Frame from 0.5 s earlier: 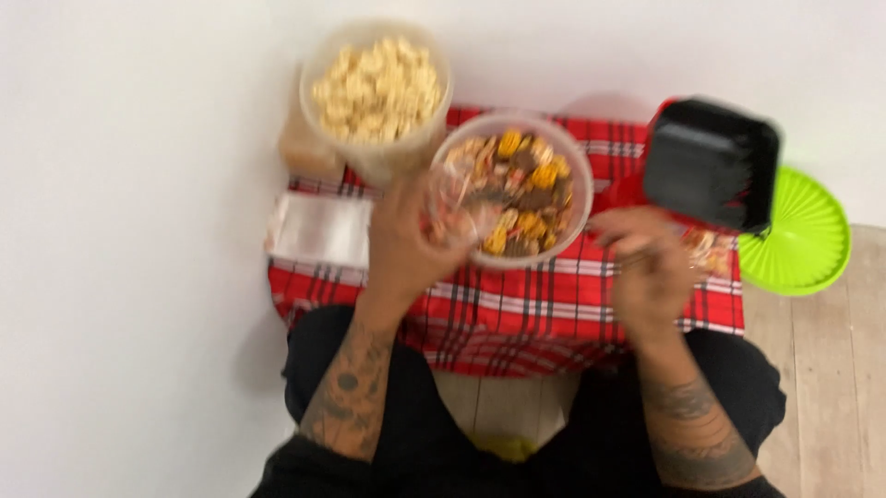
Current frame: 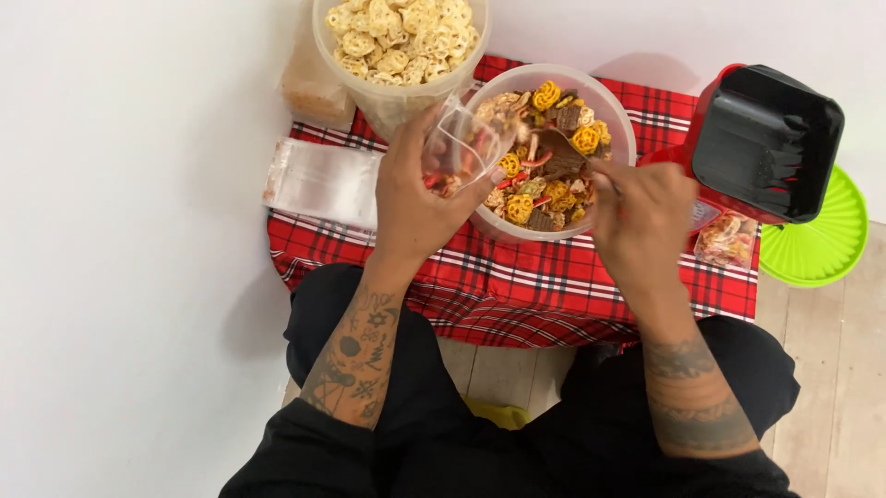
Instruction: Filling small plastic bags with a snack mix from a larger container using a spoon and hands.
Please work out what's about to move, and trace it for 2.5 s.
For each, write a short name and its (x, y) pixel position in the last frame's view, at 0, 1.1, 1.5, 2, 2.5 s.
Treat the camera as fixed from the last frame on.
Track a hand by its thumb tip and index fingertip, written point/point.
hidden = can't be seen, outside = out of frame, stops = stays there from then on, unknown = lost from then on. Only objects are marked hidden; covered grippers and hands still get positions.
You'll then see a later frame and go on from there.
small clear plastic bag with snack mix: (458, 152) (490, 175) (505, 191) (481, 243) (482, 226)
metal spoon: (581, 162) (647, 155) (630, 178) (559, 230) (616, 197)
left hand: (508, 178)/(449, 108) (508, 211)/(487, 131) (526, 232)/(507, 148) (489, 232)/(534, 213) (480, 220)/(532, 197)
right hand: (596, 172)/(591, 164) (712, 152)/(693, 151) (699, 167)/(683, 169) (555, 237)/(555, 231) (650, 181)/(644, 207)

